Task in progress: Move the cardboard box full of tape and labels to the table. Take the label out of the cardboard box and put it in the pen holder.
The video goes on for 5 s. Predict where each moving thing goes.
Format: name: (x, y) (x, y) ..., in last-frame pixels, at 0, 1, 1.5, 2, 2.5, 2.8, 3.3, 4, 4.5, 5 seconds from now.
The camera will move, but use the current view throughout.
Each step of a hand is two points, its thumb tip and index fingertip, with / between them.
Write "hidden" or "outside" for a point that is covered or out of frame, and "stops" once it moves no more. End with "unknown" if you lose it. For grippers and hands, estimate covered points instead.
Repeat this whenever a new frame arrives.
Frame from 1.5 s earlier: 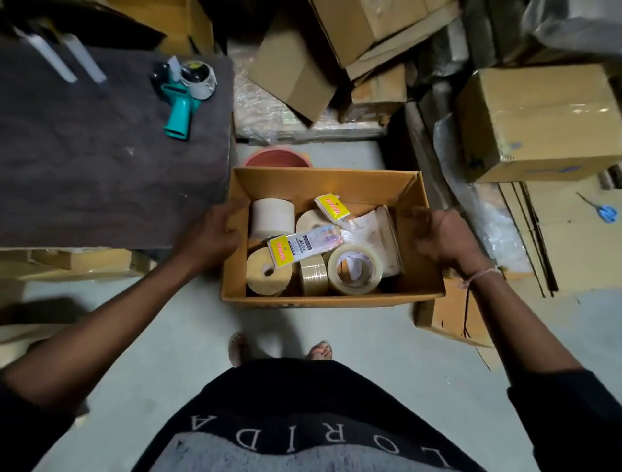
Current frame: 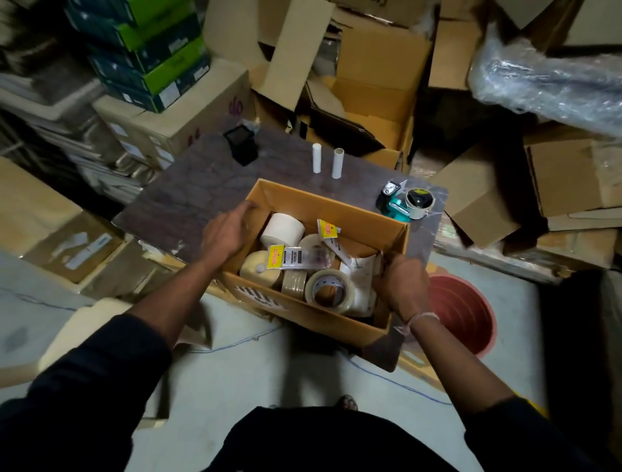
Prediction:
open cardboard box: (316, 261) (292, 229) (299, 233) stops
clear pen packet with yellow logo: (333, 238) (295, 207) (297, 199) (301, 200) (293, 177) (282, 154) (262, 150) (247, 131) (228, 121) (225, 122)
clear pen packet with black print: (297, 258) (270, 226) stops
bunch of orange and green pens: hidden hidden hidden hidden (310, 194) (303, 174) (280, 170) (264, 150) (249, 139) (251, 140)
bunch of blue and pink pens: (305, 258) (276, 226) stops
white label roll: (315, 246) (288, 217) stops
white label roll: (282, 232) (261, 201) stops
yellowish label roll: (260, 270) (234, 236) stops
clear tape roll: (329, 292) (302, 257) stops
left hand: (242, 222)/(253, 202) (225, 194)/(240, 174) (248, 206)/(256, 197) (260, 194)/(269, 191) (266, 189)/(277, 174) (261, 176)/(273, 168) (248, 169)/(260, 165) (250, 136)/(258, 139) (238, 123)/(245, 124) (236, 124)/(239, 124)
right hand: (380, 274)/(384, 276) (331, 224)/(350, 228) (273, 205)/(304, 212) (301, 206)/(309, 212) (293, 177)/(299, 180) (274, 147)/(286, 151) (275, 128)/(284, 132) (286, 115)/(294, 122) (262, 146)/(248, 140) (230, 131)/(243, 122)

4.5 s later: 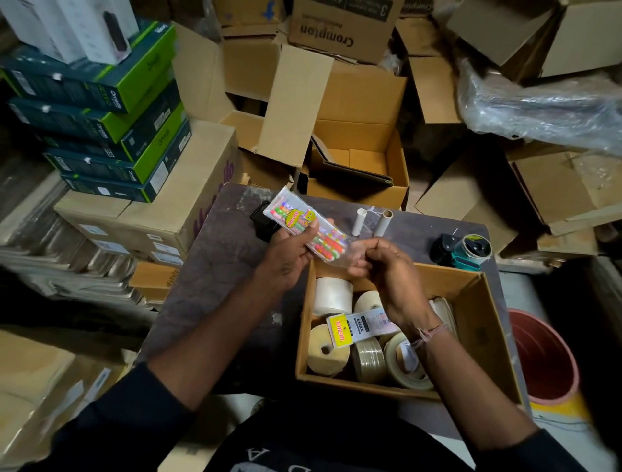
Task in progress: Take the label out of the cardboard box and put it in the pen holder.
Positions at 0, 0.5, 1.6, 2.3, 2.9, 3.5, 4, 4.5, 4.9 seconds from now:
clear pen packet with yellow logo: (309, 228) (315, 233) (217, 236) (204, 263) (230, 243) (308, 218) (468, 233) (583, 333) (546, 348)
bunch of orange and green pens: (313, 232) (323, 235) (300, 223) (272, 210) (275, 215) stops
left hand: (319, 226)/(315, 220) (322, 231)/(320, 227) (198, 235)/(192, 238) (182, 262)/(180, 261) (208, 241)/(208, 240) (290, 221)/(288, 213) (402, 231)/(402, 233) (497, 281)/(495, 280) (491, 284)/(493, 271)
right hand: (371, 256)/(351, 251) (337, 250)/(348, 234) (322, 222)/(324, 213) (275, 196)/(273, 196) (261, 198)/(272, 212) (353, 211)/(353, 222) (516, 247)/(532, 235) (621, 337)/(617, 333) (579, 322)/(565, 310)

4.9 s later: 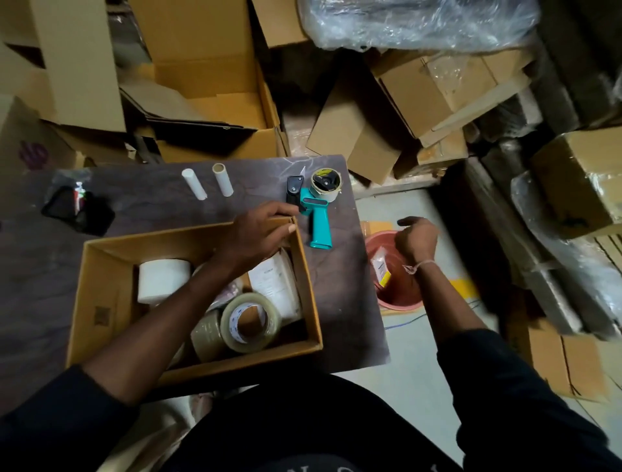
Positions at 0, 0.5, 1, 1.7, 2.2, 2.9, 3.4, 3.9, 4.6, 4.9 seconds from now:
clear pen packet with black print: (224, 295) (224, 295) (206, 297) (157, 273) (104, 280) (93, 275) (101, 271) (93, 269) (38, 276) (12, 285)
bunch of blue and pink pens: (207, 297) (207, 297) (207, 294) (154, 263) (97, 269) (94, 265) (110, 268) (107, 265) (107, 235) (72, 186)
left hand: (291, 227)/(295, 212) (216, 239)/(216, 234) (177, 280)/(176, 262) (146, 285)/(164, 269) (110, 284)/(123, 271) (75, 284)/(85, 268) (58, 291)/(76, 264) (50, 272)/(63, 275) outside/(17, 279) outside
right hand: (402, 236)/(395, 227) (234, 282)/(241, 284) (208, 292)/(227, 273) (176, 225)/(178, 235) (98, 244)/(77, 245) (94, 272)/(94, 251) (131, 271)/(121, 251) (133, 257)/(128, 249) (113, 225)/(112, 216) (70, 170)/(73, 163)

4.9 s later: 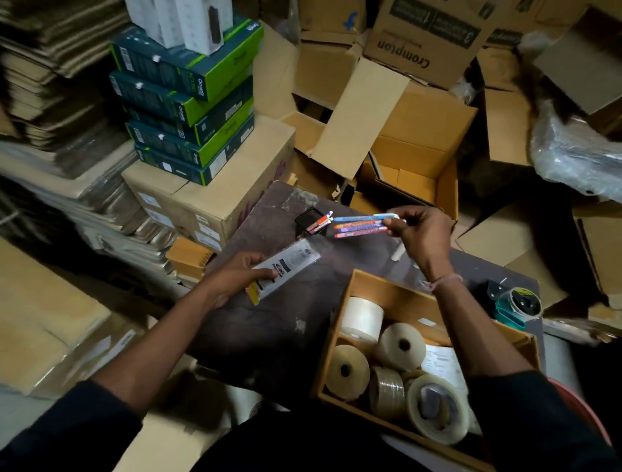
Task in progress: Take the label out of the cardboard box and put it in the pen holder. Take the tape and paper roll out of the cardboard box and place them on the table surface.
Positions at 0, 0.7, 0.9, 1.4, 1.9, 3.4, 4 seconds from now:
clear pen packet with black print: (283, 271) (259, 268) (279, 258) (361, 261) (489, 303) hidden hidden
bunch of blue and pink pens: (363, 225) (318, 223) (324, 221) stops
clear tape roll: (438, 409) (438, 409) (438, 409) (438, 409) (438, 409) (438, 409) (469, 404)
left hand: (276, 277)/(278, 273) (251, 277)/(252, 272) (268, 270)/(269, 264) (346, 267)/(343, 259) (471, 278)/(455, 283) (417, 346)/(426, 340) (383, 363)/(431, 341)
right hand: (388, 221)/(389, 216) (328, 209)/(323, 208) (332, 201)/(336, 212) (418, 234)/(400, 240) (537, 307)/(558, 300) (461, 390)/(457, 375) (482, 377)/(469, 360)

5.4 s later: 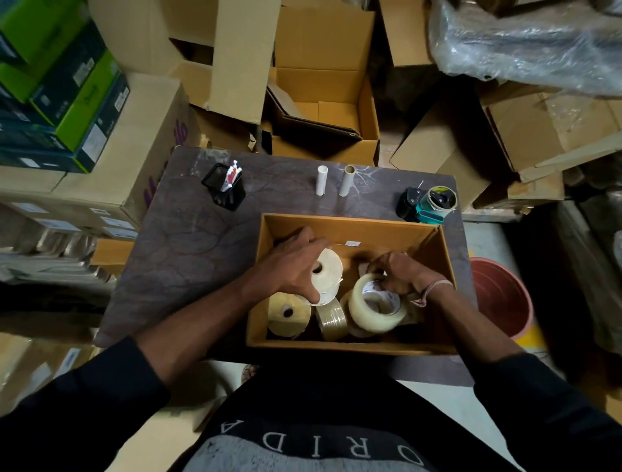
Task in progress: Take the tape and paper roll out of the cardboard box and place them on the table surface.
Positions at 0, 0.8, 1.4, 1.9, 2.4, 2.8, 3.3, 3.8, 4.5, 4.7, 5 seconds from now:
white label roll: (322, 274) (310, 241) (273, 208) (265, 207) (267, 199) (268, 173) (293, 204) (287, 208) (280, 201) stops
white label roll: (293, 260) (293, 260) (293, 260) (286, 270) (312, 273) (348, 204) (331, 206) (319, 212) (326, 212) stops
left hand: (317, 303)/(328, 251) (311, 271)/(316, 210) (280, 232)/(265, 173) (272, 228)/(259, 173) (276, 221)/(260, 163) (279, 192)/(259, 141) (298, 223)/(290, 185) (290, 225)/(281, 187) (294, 206)/(292, 218) (294, 203)/(290, 217) (295, 203)/(281, 222)
right hand: (380, 287)/(369, 277) (345, 245)/(332, 235) (290, 285)/(307, 255) (298, 269)/(293, 249) (306, 280)/(328, 246) (364, 203)/(342, 196) (330, 204)/(336, 206) (323, 214)/(328, 211) (286, 321)/(291, 303) (282, 323)/(288, 301) (302, 305)/(300, 290)

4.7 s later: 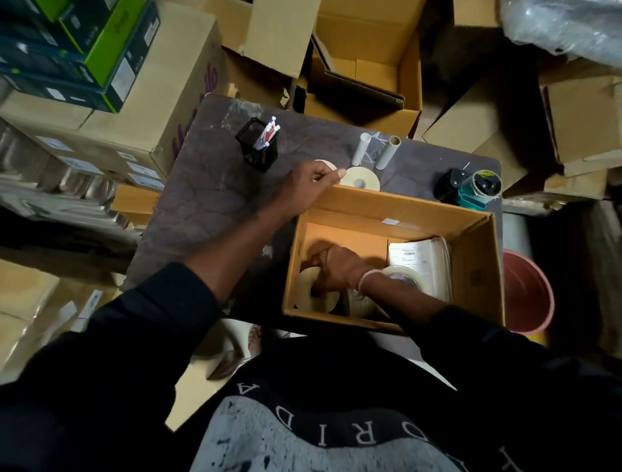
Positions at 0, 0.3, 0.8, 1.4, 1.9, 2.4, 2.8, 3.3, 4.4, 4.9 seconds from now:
yellowish label roll: (317, 290) (331, 280) (385, 151) (349, 167) stops
small white tube: (388, 153) (388, 153) (388, 153) (388, 153) (385, 156) (387, 163) (403, 152) (431, 134) hidden hidden
small white tube: (361, 149) (361, 149) (361, 149) (361, 149) (361, 149) (361, 149) (360, 146) (451, 110) hidden hidden
left hand: (342, 172)/(334, 187) (342, 172)/(323, 191) (325, 176)/(333, 188) (323, 174)/(322, 192) (334, 172)/(334, 177) (340, 142)/(340, 147) (347, 148)/(346, 152) (403, 190)/(373, 194) (435, 202)/(416, 203) (415, 208)/(420, 192)
right hand: (312, 294)/(317, 272) (336, 279)/(334, 264) (394, 142)/(389, 137) (346, 163)/(363, 164) (403, 142)/(402, 140) (393, 149)/(394, 125) (367, 146)/(361, 137) (467, 119)/(470, 102) (473, 228)/(460, 222) (405, 272)/(401, 263)

